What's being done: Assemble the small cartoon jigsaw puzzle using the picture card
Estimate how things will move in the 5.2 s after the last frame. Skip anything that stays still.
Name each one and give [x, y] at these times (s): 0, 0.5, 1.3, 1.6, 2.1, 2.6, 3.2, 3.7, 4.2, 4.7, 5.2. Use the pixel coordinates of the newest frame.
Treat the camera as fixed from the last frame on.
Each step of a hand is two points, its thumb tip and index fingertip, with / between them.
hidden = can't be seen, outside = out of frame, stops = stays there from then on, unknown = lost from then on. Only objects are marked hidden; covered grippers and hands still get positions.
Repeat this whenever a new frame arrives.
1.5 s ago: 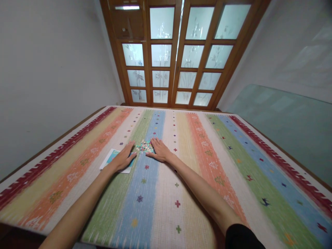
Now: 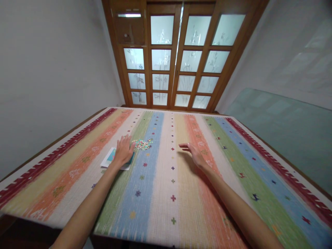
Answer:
left hand: [134, 144]/[131, 137] [131, 159]/[125, 150] [154, 147]/[154, 145] [148, 140]/[149, 139] [157, 140]/[159, 132] [171, 176]/[174, 164] stops
right hand: [188, 143]/[180, 147] [201, 158]/[194, 161] [201, 158]/[193, 162] [201, 158]/[193, 163] [209, 153]/[203, 152] [190, 174]/[184, 164] [187, 178]/[183, 165] stops

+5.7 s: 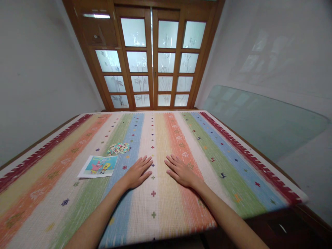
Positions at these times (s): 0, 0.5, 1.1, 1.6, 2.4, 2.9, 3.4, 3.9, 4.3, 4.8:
pile of small jigsaw pieces: [119, 149] [119, 149] [119, 149] [119, 149] [121, 147] [120, 148] [120, 148] [121, 148] [123, 148] [133, 148]
left hand: [151, 173]/[155, 161] [151, 173]/[155, 162] [151, 173]/[154, 162] [152, 173]/[153, 162] [129, 145]/[124, 138] [126, 143]/[119, 141] [129, 143]/[122, 140] [131, 144]/[123, 140] [131, 144]/[123, 142] [141, 147]/[137, 142]

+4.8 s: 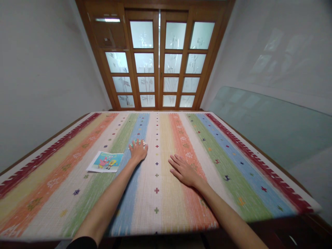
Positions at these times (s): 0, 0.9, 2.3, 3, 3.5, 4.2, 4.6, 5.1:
pile of small jigsaw pieces: [139, 147] [149, 147] [161, 171] [160, 174] [162, 176] stops
left hand: [146, 146]/[142, 141] [156, 147]/[153, 140] [153, 165]/[151, 153] [158, 183]/[159, 160] [160, 176]/[164, 164] [149, 181]/[154, 176] [150, 188]/[154, 186] [147, 184]/[152, 180]
right hand: [171, 171]/[167, 161] [171, 171]/[167, 161] [164, 176]/[165, 157] [165, 184]/[164, 163] [163, 182]/[160, 165] [177, 181]/[172, 172] [180, 181]/[174, 174] [180, 180]/[175, 176]

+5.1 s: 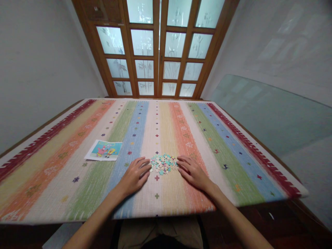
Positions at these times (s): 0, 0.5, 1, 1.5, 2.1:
left hand: [147, 172]/[152, 169] [148, 173]/[149, 173] [139, 143]/[139, 141] [139, 139]/[139, 139] [136, 136]/[138, 135]

